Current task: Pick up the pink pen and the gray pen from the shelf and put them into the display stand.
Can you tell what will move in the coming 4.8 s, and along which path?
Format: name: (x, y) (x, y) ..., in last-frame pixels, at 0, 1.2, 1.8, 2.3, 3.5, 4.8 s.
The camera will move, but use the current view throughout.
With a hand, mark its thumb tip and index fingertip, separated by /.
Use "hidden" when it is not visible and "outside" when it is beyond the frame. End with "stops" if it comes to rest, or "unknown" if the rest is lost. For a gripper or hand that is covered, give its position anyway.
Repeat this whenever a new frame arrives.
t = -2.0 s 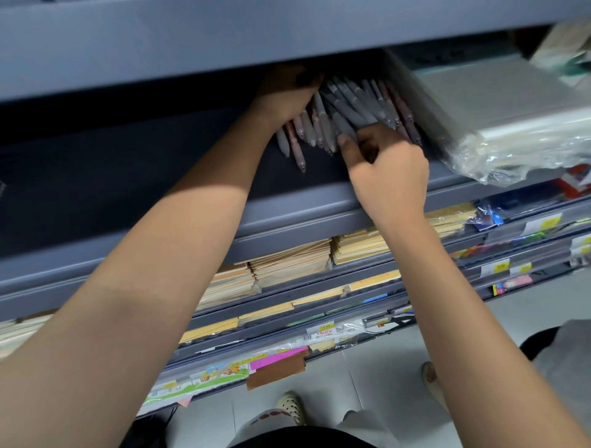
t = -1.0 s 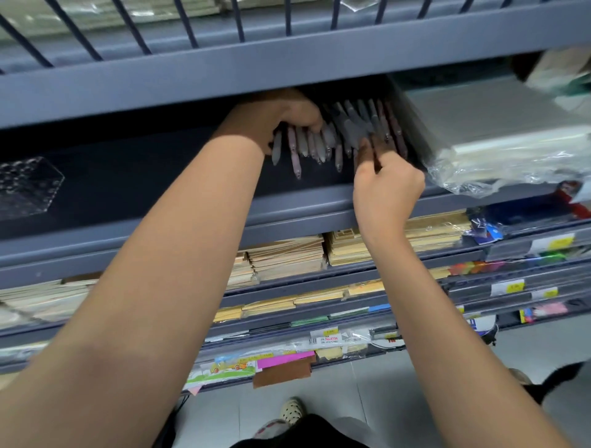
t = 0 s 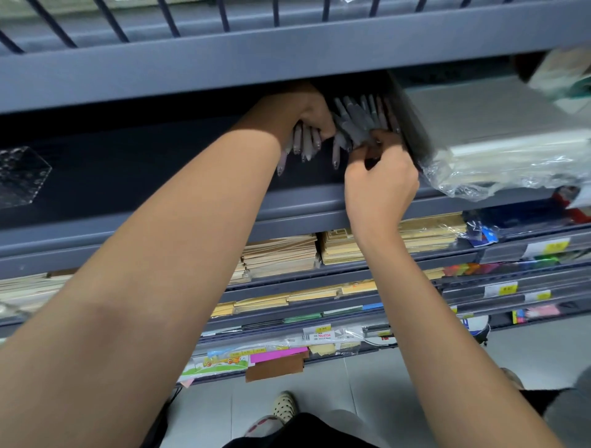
bunch of pink and gray pens: (303, 139) (249, 129) (213, 241) outside outside outside
gray pen: (356, 125) (345, 124) (345, 225) (91, 374) outside outside
left hand: (318, 139)/(310, 151) (267, 116)/(261, 121) (237, 260)/(248, 233) outside outside outside
right hand: (368, 155)/(372, 158) (348, 118)/(346, 131) (341, 268)/(329, 252) (108, 405)/(102, 388) outside outside

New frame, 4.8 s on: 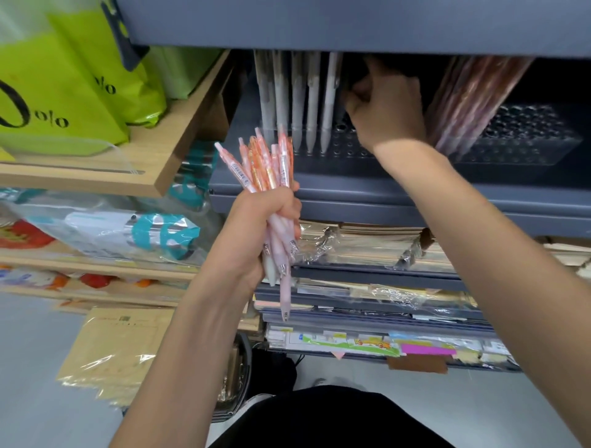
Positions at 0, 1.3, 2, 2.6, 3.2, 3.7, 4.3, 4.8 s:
bunch of pink and gray pens: (272, 203) (305, 197) (351, 201) (360, 215) (359, 209) (359, 208) (365, 210) (378, 218)
gray pen: (345, 92) (356, 80) hidden hidden hidden hidden hidden hidden
pink pen: hidden (386, 170) outside (509, 85) hidden hidden hidden hidden
left hand: (296, 214)/(302, 194) (334, 199)/(335, 185) (379, 208)/(380, 187) (389, 222)/(387, 201) (385, 225)/(394, 205) (389, 238)/(397, 218) (404, 174)/(398, 204) (407, 191)/(404, 201)
right hand: (349, 87)/(355, 54) (421, 130)/(416, 115) outside (544, 49)/(538, 47) (584, 90)/(584, 76) (356, 107)/(362, 115) (351, 133)/(350, 137) (346, 122)/(343, 147)

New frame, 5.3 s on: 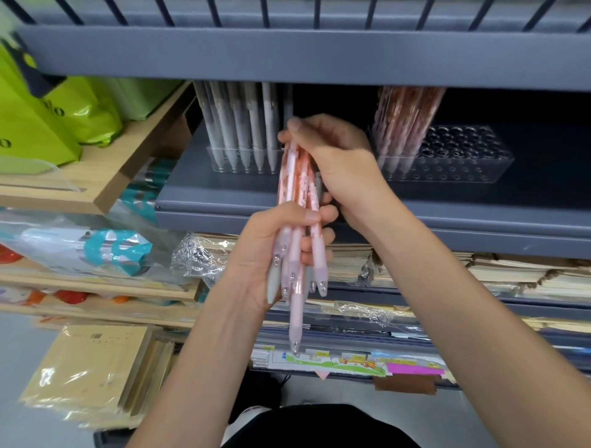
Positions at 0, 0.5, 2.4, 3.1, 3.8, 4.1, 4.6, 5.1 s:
bunch of pink and gray pens: (295, 222) (284, 230) (305, 206) (314, 198) (306, 203) (298, 207) (291, 211) (305, 212)
pink pen: (289, 189) (333, 137) hidden hidden hidden hidden hidden hidden
pink pen: (317, 236) (305, 230) (333, 202) (457, 161) (443, 129) (434, 133) stops
pink pen: (298, 282) (293, 282) (318, 257) (334, 254) (325, 261) (316, 259) (314, 256) (338, 261)
gray pen: hidden hidden hidden (329, 177) (326, 184) (315, 186) (307, 187) (322, 196)
left hand: (328, 228)/(333, 207) (313, 217)/(317, 199) (342, 187)/(333, 189) (345, 188)/(334, 179) (330, 198)/(323, 190) (318, 201)/(326, 193) (314, 198)/(311, 190) (329, 206)/(333, 201)
right hand: (291, 122)/(287, 144) (396, 107)/(395, 111) (477, 86)/(468, 92) (418, 209)/(422, 200) (439, 126)/(450, 143) (425, 139)/(432, 146) (422, 145)/(434, 145) (351, 296)/(358, 297)

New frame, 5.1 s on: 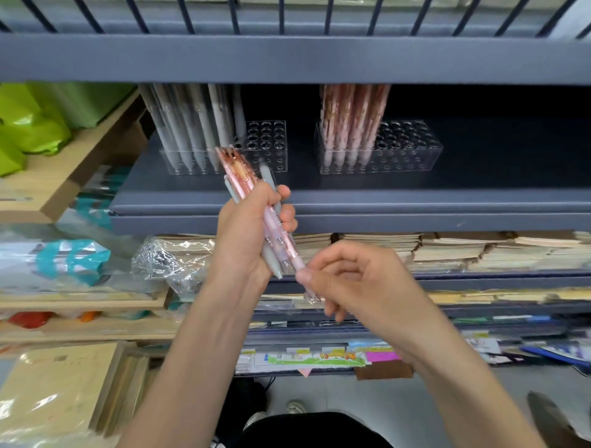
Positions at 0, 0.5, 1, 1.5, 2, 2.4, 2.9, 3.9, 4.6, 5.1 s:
bunch of pink and gray pens: (257, 205) (296, 251) (334, 227) (330, 215) (303, 219) (284, 222) (270, 228) (273, 219) (311, 219) (288, 235)
pink pen: (289, 248) (346, 291) (457, 283) (518, 121) (399, 105) (382, 109) (393, 106) (380, 112) (401, 107) hidden
gray pen: (272, 189) (314, 232) (352, 217) (347, 216) (328, 224) (310, 229) (296, 235) (303, 225) (342, 230) (339, 200)
pink pen: hidden hidden hidden hidden hidden hidden hidden hidden (319, 208) (301, 222)
left hand: (280, 199)/(282, 193) (322, 233)/(337, 232) (353, 206)/(365, 203) (349, 194)/(352, 195) (329, 194)/(328, 196) (309, 199)/(305, 200) (297, 205)/(294, 204) (307, 193)/(299, 196) (347, 203)/(336, 203) (326, 218)/(323, 223)
right hand: (298, 276)/(307, 278) (371, 345)/(375, 347) (470, 329)/(480, 330) (468, 141)/(465, 139) (397, 107)/(379, 117) (377, 110)/(373, 109) (390, 107)/(387, 118) (374, 125)/(367, 117) (375, 145)/(376, 155) (361, 135)/(360, 144)

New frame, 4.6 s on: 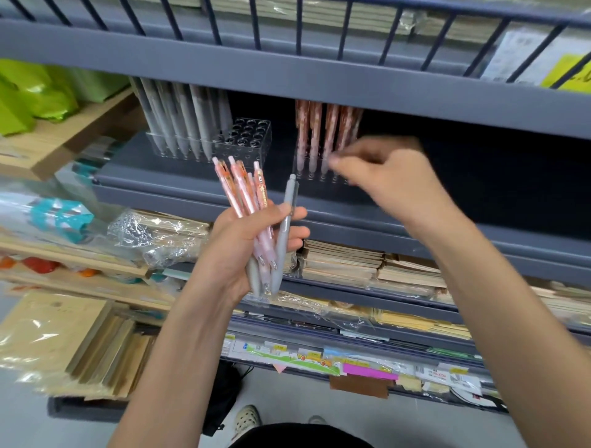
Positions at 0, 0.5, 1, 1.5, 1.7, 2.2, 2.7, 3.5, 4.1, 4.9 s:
bunch of pink and gray pens: (253, 217) (228, 228) (156, 231) (135, 224) (140, 219) (147, 216) (186, 218) (263, 219) (253, 218) (224, 229)
gray pen: (284, 233) (286, 204) (248, 134) (223, 107) stops
pink pen: (263, 208) (240, 218) (154, 222) (135, 214) (141, 209) (151, 210) (216, 179) (402, 129) (362, 126) (337, 119)
gray pen: hidden hidden hidden hidden hidden (155, 198) (199, 209) (282, 216) (269, 215) (243, 237)
pink pen: hidden hidden hidden hidden hidden hidden hidden (271, 201) (257, 200) (238, 222)
gray pen: hidden hidden hidden hidden hidden hidden hidden (264, 232) (256, 234) (224, 248)
left hand: (288, 208)/(284, 207) (264, 218)/(267, 223) (181, 204)/(177, 214) (156, 201)/(158, 200) (154, 191)/(168, 195) (161, 191)/(173, 187) (204, 197)/(218, 197) (285, 199)/(292, 203) (270, 201)/(285, 203) (248, 214)/(257, 204)
right hand: (327, 157)/(329, 167) (312, 146)/(310, 154) (248, 122)/(247, 124) (219, 89)/(234, 104) (215, 94)/(230, 101) (167, 143)/(188, 157) (239, 143)/(236, 152) (421, 140)/(422, 125) (372, 125)/(366, 116) (244, 196)/(250, 202)

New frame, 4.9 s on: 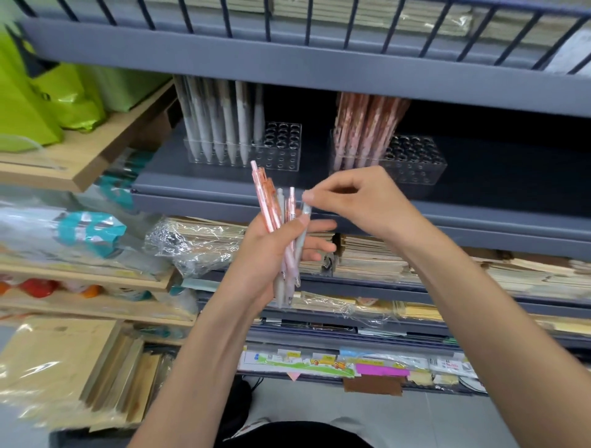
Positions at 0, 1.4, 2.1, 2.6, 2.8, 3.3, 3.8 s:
bunch of pink and gray pens: (279, 229) (191, 225) (184, 235) (196, 237) (208, 232) (246, 222) (281, 201)
gray pen: (301, 236) (257, 117) (256, 123) stops
pink pen: (293, 222) (202, 220) (200, 225) (217, 228) (230, 232) (291, 188) (453, 130)
gray pen: (281, 248) (198, 243) (191, 250) (203, 250) (217, 249) (257, 242) (294, 226)
left hand: (305, 212)/(308, 203) (207, 204)/(210, 205) (203, 212)/(213, 217) (217, 211)/(223, 218) (230, 210)/(239, 213) (271, 208)/(281, 217) (301, 187)/(305, 202)
right hand: (303, 195)/(306, 200) (258, 99)/(264, 110) (255, 110)/(263, 115) (236, 151)/(240, 156) (223, 191)/(228, 196) (291, 177)/(290, 172) (465, 123)/(470, 124)

